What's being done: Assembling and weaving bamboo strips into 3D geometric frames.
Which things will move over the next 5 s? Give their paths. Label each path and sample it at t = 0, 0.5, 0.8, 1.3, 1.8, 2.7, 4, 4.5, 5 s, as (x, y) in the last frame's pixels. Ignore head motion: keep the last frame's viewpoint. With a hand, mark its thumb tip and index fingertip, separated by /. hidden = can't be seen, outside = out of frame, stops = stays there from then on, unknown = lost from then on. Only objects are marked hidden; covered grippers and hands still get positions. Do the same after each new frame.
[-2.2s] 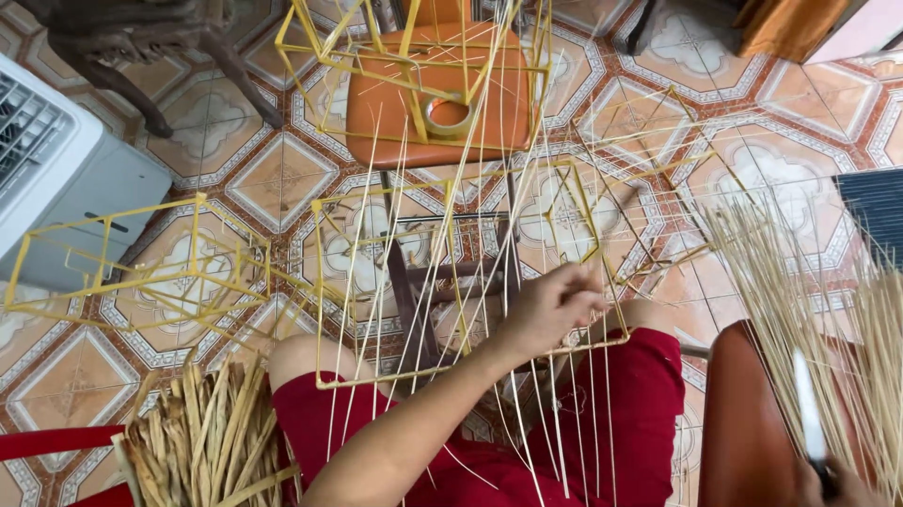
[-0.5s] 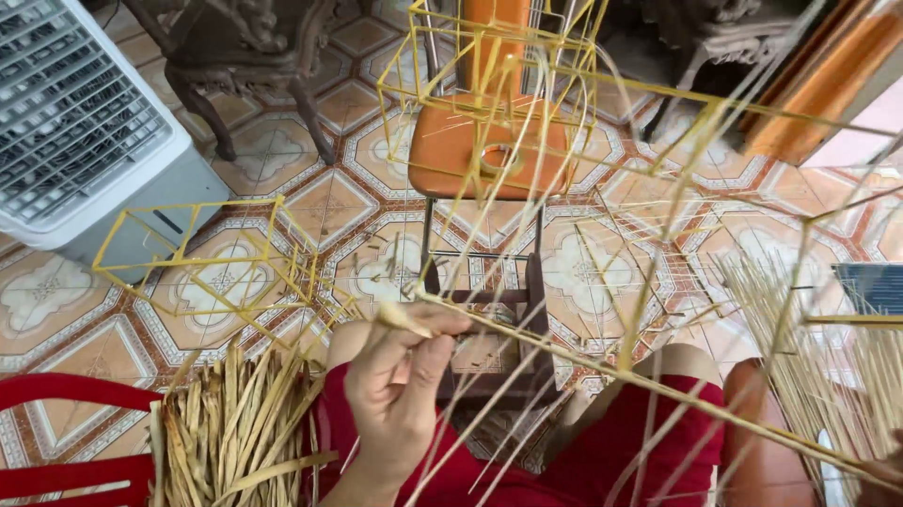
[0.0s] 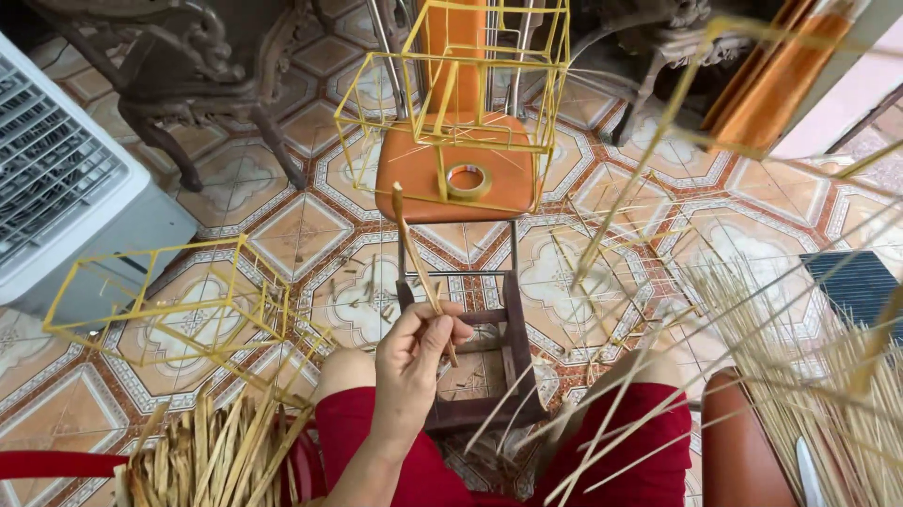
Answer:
yellow wire frame strung with bamboo strips: (692, 221) (720, 198) (734, 187) (705, 208) (669, 213) stops
short dried fiber tying strip: (420, 270) (498, 312) (540, 346) (532, 363) (539, 348) hidden hidden hidden hidden
black-handled knife: (810, 476) hidden hidden hidden hidden outside outside stops
thick bundle of bamboo strips: (769, 380) (769, 380) (769, 380) (769, 380) (769, 380) (769, 380) outside outside outside
left hand: (447, 322)/(461, 313) (498, 327)/(508, 321) (526, 381)/(535, 378) (519, 400)/(524, 402) (535, 374)/(545, 383) (603, 477)/(613, 474) (606, 492)/(616, 494) (605, 491)/(614, 493) outside/(683, 502)

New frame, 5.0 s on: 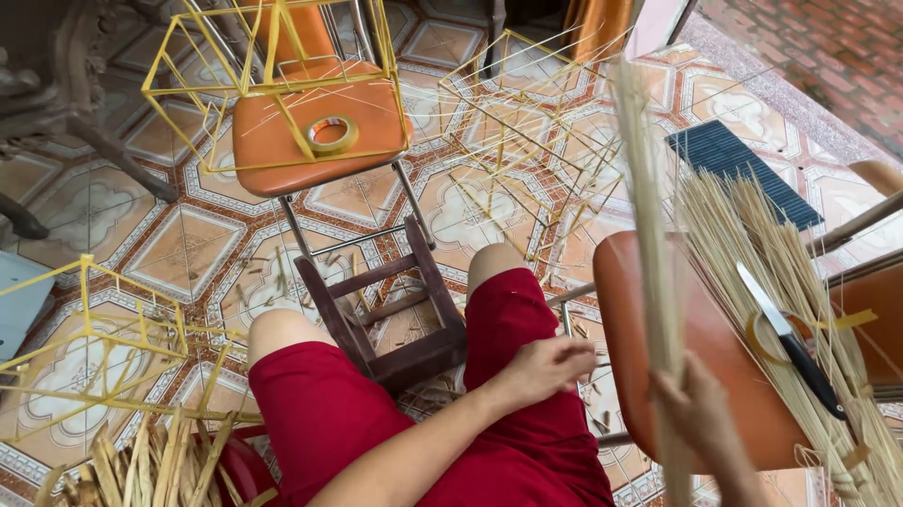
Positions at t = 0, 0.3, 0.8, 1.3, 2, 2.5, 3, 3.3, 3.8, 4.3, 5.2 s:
short dried fiber tying strip: hidden hidden (677, 314) (394, 89) outside (356, 210) (380, 202) (392, 197) (412, 188) (433, 178) (438, 293)
thick bundle of bamboo strips: (660, 303) (569, 306) (460, 214) (338, 148) (351, 172) (369, 181) (346, 131) (388, 114) (375, 124) (332, 151) (336, 168)
left hand: (590, 357)/(595, 353) (609, 334)/(616, 340) (466, 214)/(488, 206) (278, 137)/(317, 125) (322, 197)/(346, 176) (316, 179)/(345, 164) (239, 83)/(279, 77) (283, 79)/(320, 85) (260, 67)/(302, 63) (221, 71)/(250, 64) (210, 74)/(242, 70)
right hand: (657, 372)/(661, 373) (611, 397)/(617, 375) (699, 325)/(694, 326) (430, 107)/(408, 116) outside (392, 199)/(386, 207) (386, 210)/(375, 193) (331, 228)/(341, 208) (324, 201)/(322, 176) (401, 197)/(401, 197) (432, 318)/(437, 322)

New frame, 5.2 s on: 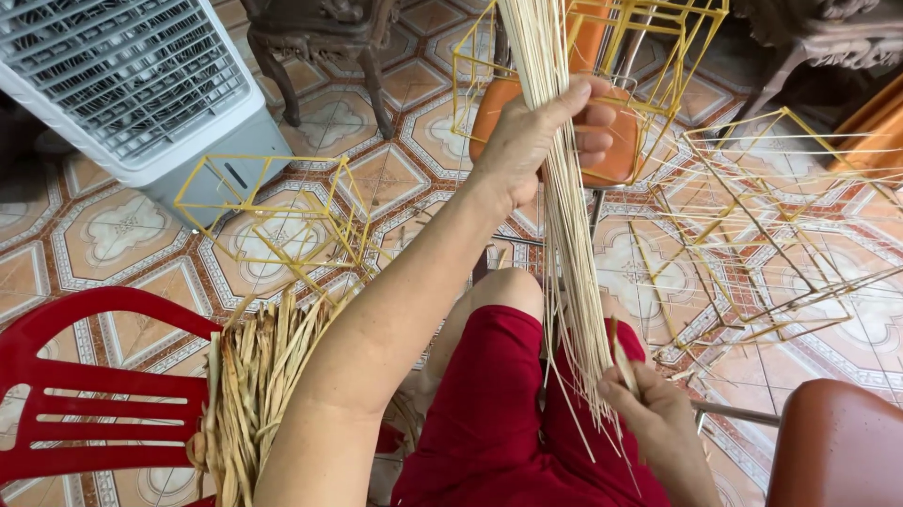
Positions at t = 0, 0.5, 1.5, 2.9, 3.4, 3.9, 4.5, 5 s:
short dried fiber tying strip: (624, 363) (683, 353) (607, 379) (562, 396) (564, 405) (570, 412) (562, 420) (575, 414)
thick bundle of bamboo strips: (559, 183) (602, 180) (593, 371) (606, 398) (610, 403) (611, 403) (617, 406) (624, 411)
left hand: (583, 86)/(604, 90) (702, 161)/(662, 188) (557, 417)/(557, 415) (567, 405)/(572, 406) (563, 401)/(570, 405) (569, 405)/(566, 400) (547, 431)/(546, 434) (571, 410)/(573, 414)
right hand: (605, 383)/(605, 389) (708, 379)/(691, 365) (626, 370)/(610, 367) (564, 395)/(562, 387) (571, 407)/(577, 402) (576, 400)/(567, 385) (584, 393)/(587, 391) (582, 402)/(582, 393)

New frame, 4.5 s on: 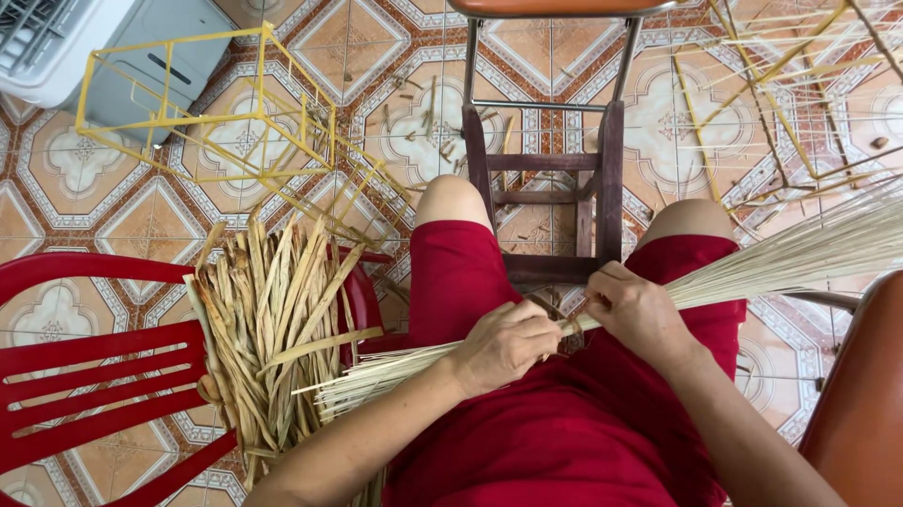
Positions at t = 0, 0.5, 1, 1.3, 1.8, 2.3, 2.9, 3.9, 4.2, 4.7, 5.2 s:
short dried fiber tying strip: (571, 327) (587, 318) (583, 319) (583, 322) (614, 312) (681, 303) (647, 404) (697, 308) (715, 311) (731, 304) (755, 319)
thick bundle of bamboo strips: (635, 306) (643, 308) (643, 312) (645, 305) (702, 304) (848, 337) (796, 437) (827, 254) (848, 256) (855, 236) (882, 270)
left hand: (554, 342)/(553, 346) (582, 313)/(585, 316) (580, 316)/(585, 319) (579, 324)/(578, 316) (617, 308)/(625, 298) (660, 311)/(667, 302) (646, 416)/(638, 394) (725, 341)/(745, 304) (744, 345)/(763, 310) (752, 339)/(768, 308) (785, 352)/(794, 324)
right hand: (597, 293)/(599, 291) (594, 305)/(593, 296) (593, 321)/(595, 310) (597, 308)/(589, 296) (627, 295)/(621, 283) (705, 313)/(715, 307) (729, 421)/(734, 390) outside outside outside outside

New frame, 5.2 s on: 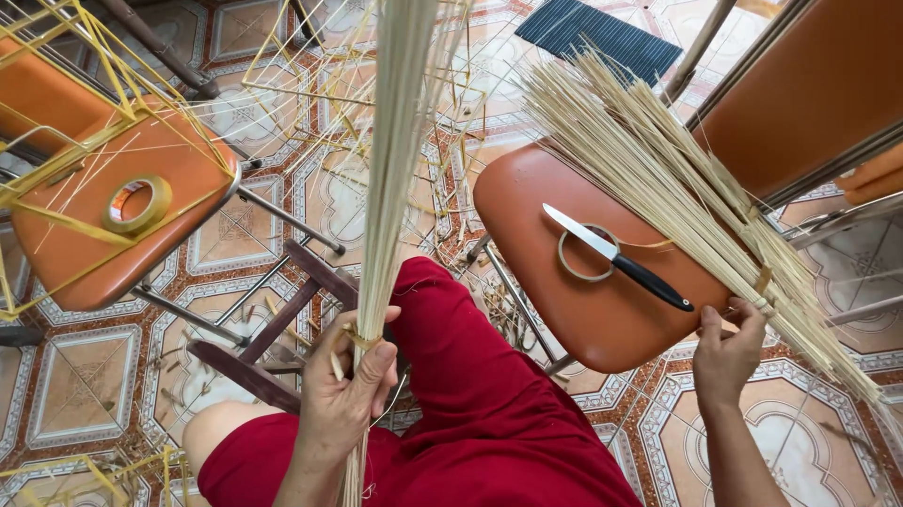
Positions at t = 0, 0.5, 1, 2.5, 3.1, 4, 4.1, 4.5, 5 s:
short dried fiber tying strip: (360, 342) (370, 328) hidden (402, 196) (370, 194) (813, 78) (800, 108) (718, 170) hidden
thick bundle of bamboo strips: (381, 253) (394, 244) (533, 230) (403, 192) (378, 209) (741, 121) (753, 142) (651, 176) (496, 204)
slim tied bundle of bamboo strips: (691, 208) (691, 208) (691, 208) (682, 176) (567, 198) (572, 257) stops
bundle of darker bamboo strips: (720, 190) (720, 190) (720, 190) (706, 194) (665, 186) stops
left hand: (387, 344)/(393, 314) (397, 333)/(407, 305) (512, 281)/(504, 263) (422, 190)/(443, 189) (387, 181)/(425, 174) (578, 284)/(578, 262) (583, 309)/(587, 289) (569, 328)/(609, 294) (588, 334)/(629, 302)
right hand: (710, 308)/(732, 305) (695, 235)/(688, 230) (517, 270)/(495, 230) (753, 221)/(762, 203) (603, 258)/(607, 235) (791, 226)/(799, 214) (788, 225)/(804, 214) (717, 249)/(744, 242) (716, 158)/(717, 167)

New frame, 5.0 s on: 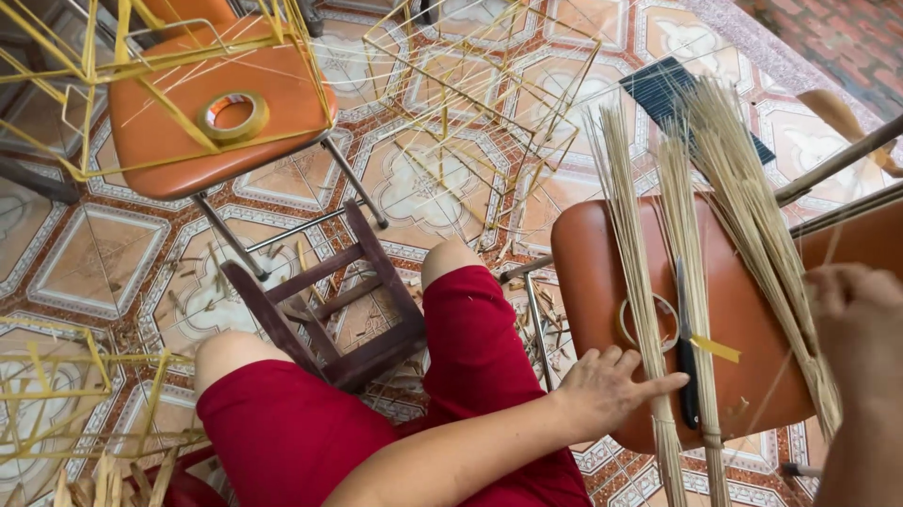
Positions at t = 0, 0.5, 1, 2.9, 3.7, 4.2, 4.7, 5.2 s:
black-handled knife: (686, 349) (686, 349) (689, 317) (738, 347) (738, 347) hidden hidden hidden
thin tape roll with loose yellow end: (648, 323) (648, 323) (657, 321) (724, 345) (724, 345) hidden hidden hidden
slim tied bundle of bamboo strips: (642, 310) (652, 306) (608, 317) (394, 215) (651, 263) hidden hidden hidden
slim tied bundle of bamboo strips: (694, 303) (694, 303) (703, 298) (713, 262) (713, 262) hidden hidden hidden
left hand: (626, 394)/(681, 380) (642, 392)/(666, 368) (624, 369)/(617, 379) (382, 194)/(416, 219) (609, 337)/(610, 327) (468, 349)/(473, 340) (289, 427)/(277, 429) (176, 254)/(147, 244)
right hand: (824, 276)/(816, 284) (687, 317)/(687, 308) (653, 361)/(662, 335) unknown

